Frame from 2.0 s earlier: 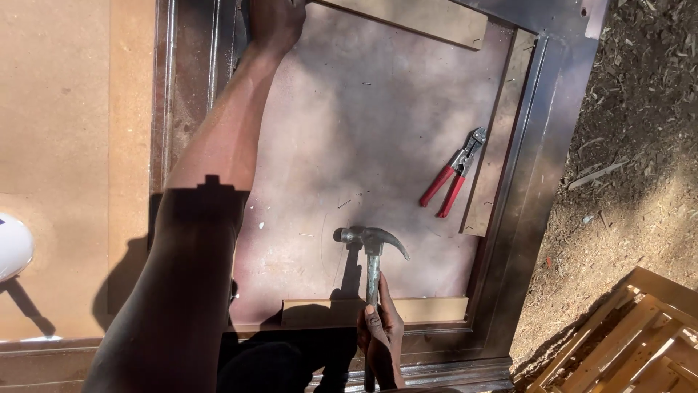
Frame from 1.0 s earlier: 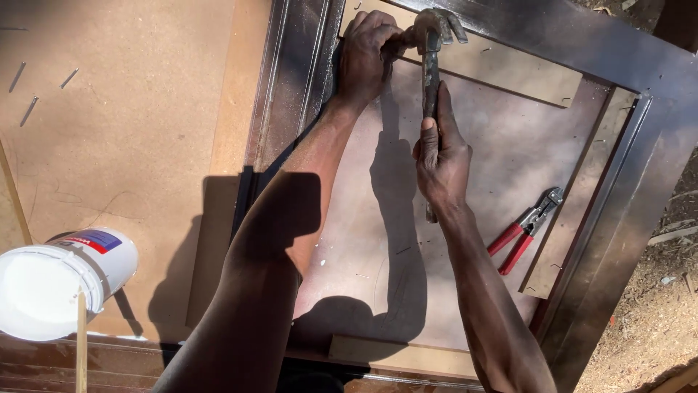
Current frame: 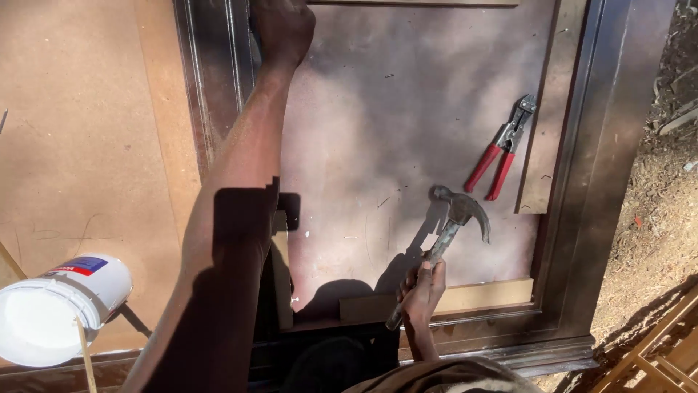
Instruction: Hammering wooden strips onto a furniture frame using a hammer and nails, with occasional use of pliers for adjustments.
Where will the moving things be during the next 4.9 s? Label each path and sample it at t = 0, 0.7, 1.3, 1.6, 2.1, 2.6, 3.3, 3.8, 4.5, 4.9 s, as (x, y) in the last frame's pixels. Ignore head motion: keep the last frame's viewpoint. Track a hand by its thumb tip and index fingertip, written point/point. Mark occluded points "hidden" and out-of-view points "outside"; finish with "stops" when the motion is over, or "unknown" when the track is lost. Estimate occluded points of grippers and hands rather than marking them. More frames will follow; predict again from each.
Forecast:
metal claw hammer: (445, 238) (455, 249) (437, 251) (441, 239) (506, 33) (531, 26) (482, 36) (372, 329) (420, 320) (420, 320)
red-handled cutting pliers: (503, 144) (503, 144) (503, 144) (503, 144) (503, 144) (503, 144) (503, 144) (503, 144) (521, 142) (508, 242)
right hand: (429, 256)/(419, 251) (438, 276)/(427, 272) (426, 273)/(418, 264) (442, 263)/(437, 242) (499, 73)/(522, 40) (507, 70)/(538, 40) (481, 76)/(497, 47) outside/(415, 384) (507, 178)/(546, 159) (494, 249)/(527, 224)

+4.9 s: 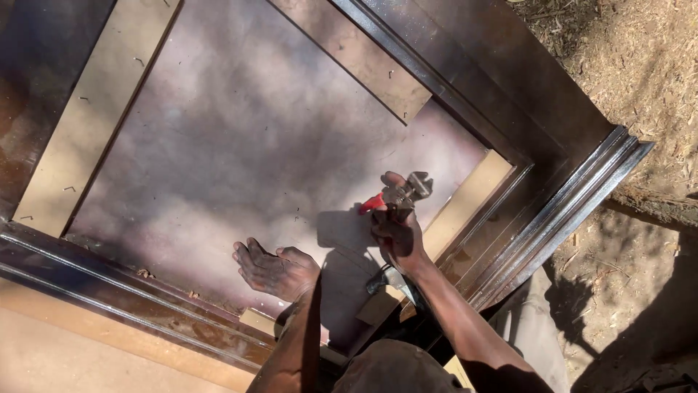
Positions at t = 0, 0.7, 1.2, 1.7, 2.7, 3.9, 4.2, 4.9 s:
red-handled cutting pliers: (395, 194) (381, 185) (379, 159) (388, 161) (368, 132) (318, 154) (300, 119) (247, 47)
right hand: (374, 228)/(389, 170) (376, 226)/(353, 188) (376, 202)/(351, 163) (365, 152)/(377, 177) (366, 166)/(346, 119) (308, 171)/(308, 177) (284, 136)/(269, 112) (249, 82)/(216, 52)

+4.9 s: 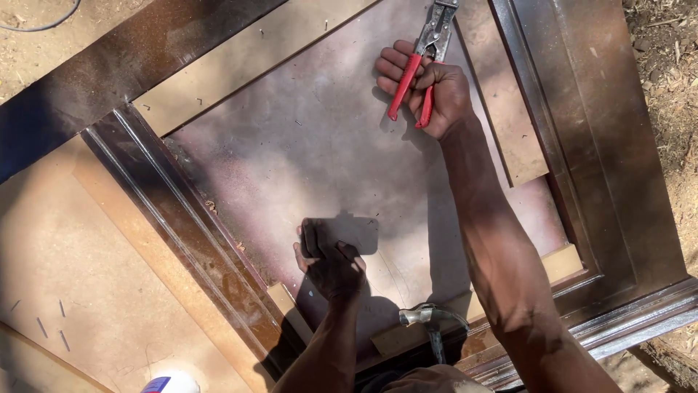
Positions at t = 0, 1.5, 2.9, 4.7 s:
red-handled cutting pliers: (428, 57) (422, 48) (419, 2) outside
right hand: (414, 86)/(396, 47) (410, 67)/(393, 35) (413, 31)/outside (423, 15)/outside

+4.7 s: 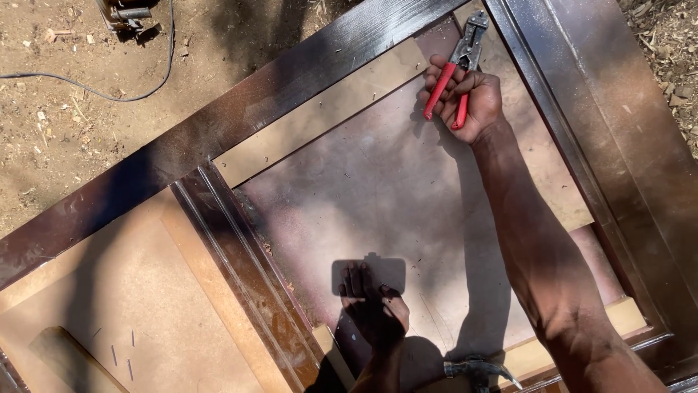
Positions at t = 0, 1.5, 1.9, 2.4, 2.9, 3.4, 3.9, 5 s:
red-handled cutting pliers: (459, 69) (378, 151) (374, 149) (371, 147) (345, 157) (329, 163) (327, 160) (297, 207)
right hand: (456, 89)/(432, 63) (382, 181)/(358, 147) (378, 177)/(355, 141) (375, 163)/(346, 149) (334, 170)/(337, 183) (339, 195)/(311, 170) (333, 188)/(303, 160) (311, 229)/(286, 225)

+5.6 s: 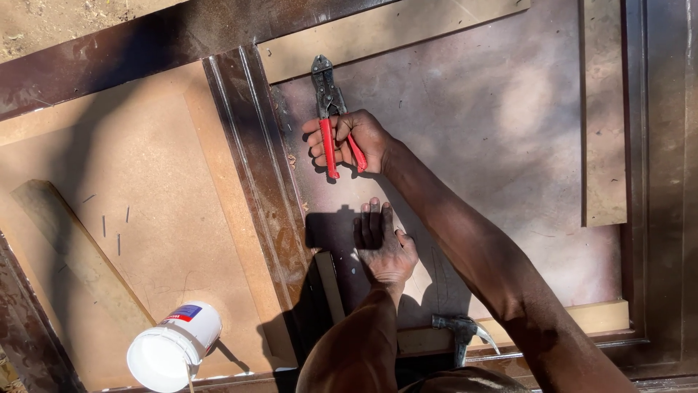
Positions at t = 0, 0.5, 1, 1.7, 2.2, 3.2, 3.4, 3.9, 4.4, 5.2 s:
red-handled cutting pliers: (332, 115) (330, 113) (304, 119) (291, 107) (288, 105) (359, 109) (419, 80) (472, 59) stops
right hand: (339, 136)/(304, 129) (298, 115)/(316, 134) (312, 143)/(281, 136) (301, 128)/(263, 124) (296, 121)/(255, 118) (351, 134)/(329, 110) (404, 102)/(388, 67) (457, 79)/(439, 40) (458, 79)/(443, 37) (456, 79)/(441, 43)

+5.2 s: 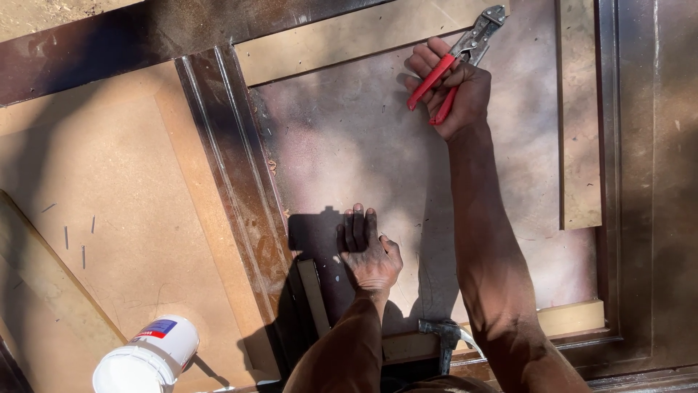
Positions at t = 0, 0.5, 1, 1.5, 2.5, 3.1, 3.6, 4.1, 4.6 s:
metal claw hammer: (447, 348) (447, 348) (447, 348) (447, 348) (447, 348) (438, 364) (440, 374) stops
red-handled cutting pliers: (458, 61) (468, 59) (471, 60) (431, 163) (450, 224) stops
light wooden strip: (579, 107) (579, 107) (579, 107) (579, 107) (579, 107) (579, 107) (578, 101) (619, 136) (545, 217)
right hand: (445, 80)/(429, 44) (464, 65)/(444, 38) (467, 24)/(454, 66) (421, 166)/(405, 168) (467, 316)/(485, 302) (455, 354)/(477, 339) (602, 219)/(599, 217) (681, 246)/(663, 220) (523, 332)/(544, 325)

